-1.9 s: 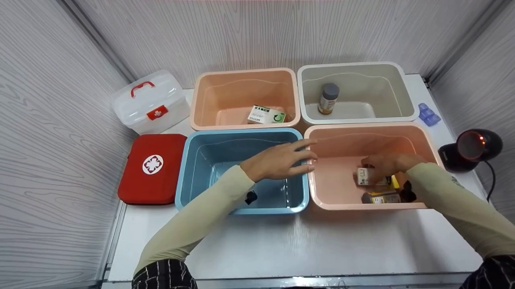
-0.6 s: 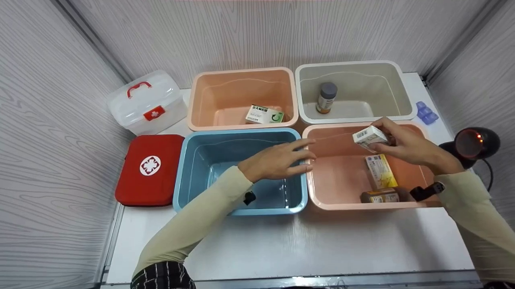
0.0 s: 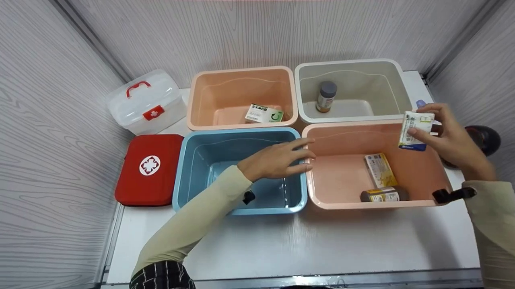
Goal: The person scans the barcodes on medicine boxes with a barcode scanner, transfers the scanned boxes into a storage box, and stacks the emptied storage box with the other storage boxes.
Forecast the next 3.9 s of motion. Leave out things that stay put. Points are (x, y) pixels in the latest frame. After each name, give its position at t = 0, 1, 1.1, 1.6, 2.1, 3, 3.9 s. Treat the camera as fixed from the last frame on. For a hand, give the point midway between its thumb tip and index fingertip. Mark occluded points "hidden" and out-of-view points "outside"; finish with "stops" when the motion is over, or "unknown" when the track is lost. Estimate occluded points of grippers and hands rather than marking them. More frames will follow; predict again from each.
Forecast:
white and blue medicine box: (416, 131) (457, 139) (456, 141) (455, 150) (449, 149) (468, 97) (331, 71)
right hand: (408, 117) (458, 127) (457, 130) (455, 140) (447, 140) (467, 88) (335, 60)

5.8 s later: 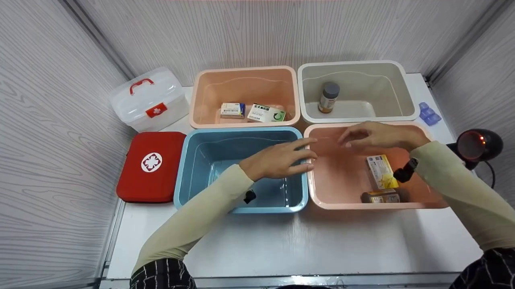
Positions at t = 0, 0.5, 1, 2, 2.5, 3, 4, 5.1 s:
white and yellow medicine box: (381, 172) (381, 172) (377, 164) (367, 146) (379, 127) (447, 105) (446, 140) (408, 76)

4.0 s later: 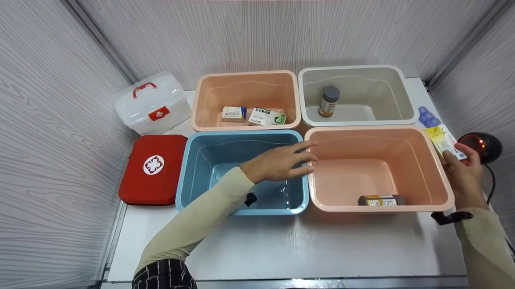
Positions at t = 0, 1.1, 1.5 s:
white and yellow medicine box: (446, 143) (407, 80) (344, 66)
right hand: (446, 144) (410, 80) (351, 65)

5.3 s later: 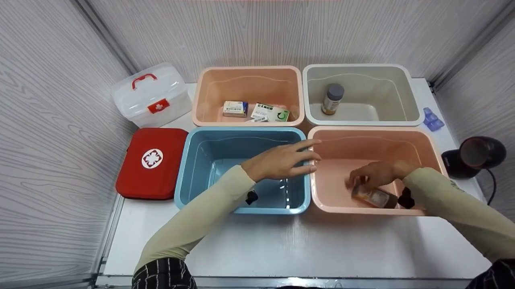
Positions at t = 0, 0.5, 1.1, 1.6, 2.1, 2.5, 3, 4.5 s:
gray-capped bottle with yellow label: (376, 197) (363, 182) (361, 148) (387, 131) (409, 128) (430, 120) (459, 113) (457, 166)
right hand: (352, 187) (352, 177) (351, 143) (380, 127) (408, 125) (430, 114) (466, 112) (459, 156)

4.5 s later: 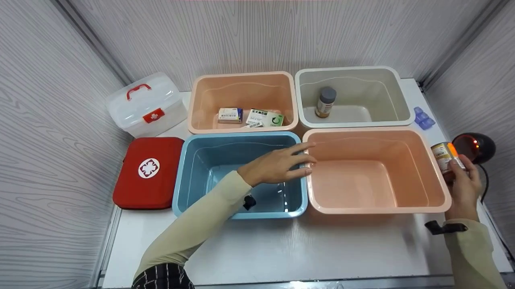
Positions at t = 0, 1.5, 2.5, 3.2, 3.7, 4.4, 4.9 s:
gray-capped bottle with yellow label: (449, 163) (375, 101) (357, 102) (357, 102) (357, 102) (357, 102) hidden
pink plastic storage bin: (373, 172) (373, 172) (373, 172) (373, 172) (375, 174) (383, 164) (395, 140)
left hand: (311, 163) (310, 164) (311, 164) (306, 140) (310, 141) (313, 130) (310, 101)
right hand: (450, 153) (371, 90) (406, 106) (415, 139) (416, 153) (427, 141) (456, 109)

